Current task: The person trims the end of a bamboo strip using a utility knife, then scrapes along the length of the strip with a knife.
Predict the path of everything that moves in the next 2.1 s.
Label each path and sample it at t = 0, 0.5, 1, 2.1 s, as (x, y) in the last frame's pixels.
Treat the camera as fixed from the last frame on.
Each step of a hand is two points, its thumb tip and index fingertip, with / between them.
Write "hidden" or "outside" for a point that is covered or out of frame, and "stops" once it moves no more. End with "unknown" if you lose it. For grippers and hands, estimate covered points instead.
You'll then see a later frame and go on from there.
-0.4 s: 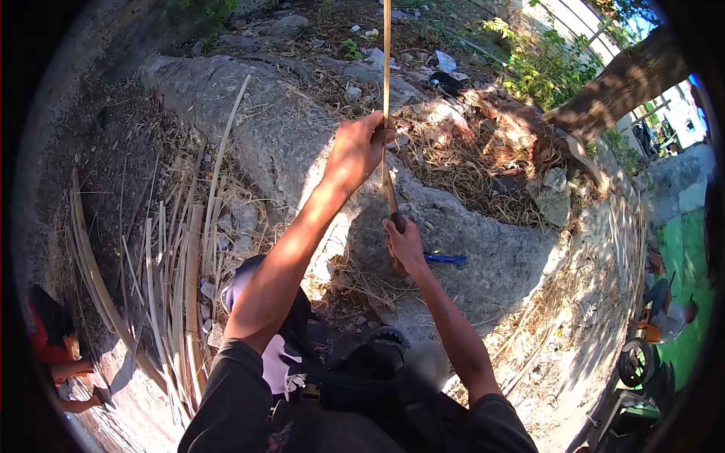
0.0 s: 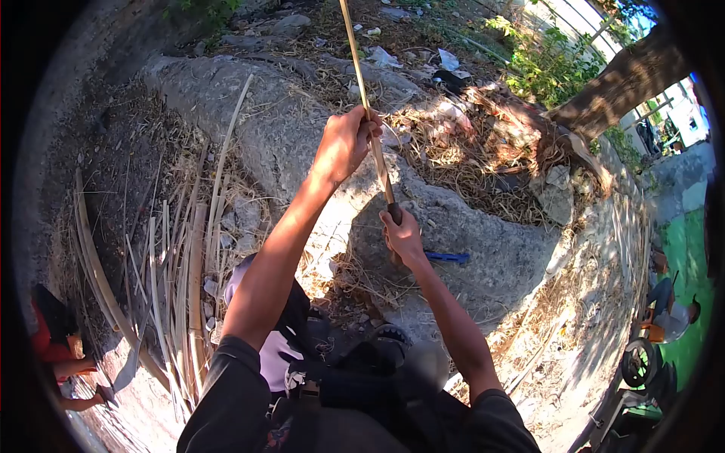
long thin bamboo strip: (359, 74) (375, 88) (384, 95) (381, 100)
left hand: (372, 121)/(376, 122) (380, 128)/(386, 130) (380, 136)/(393, 136) (377, 138)/(389, 136)
right hand: (381, 212)/(387, 223) (384, 212)/(390, 220) (383, 211)/(389, 220) (385, 204)/(391, 207)

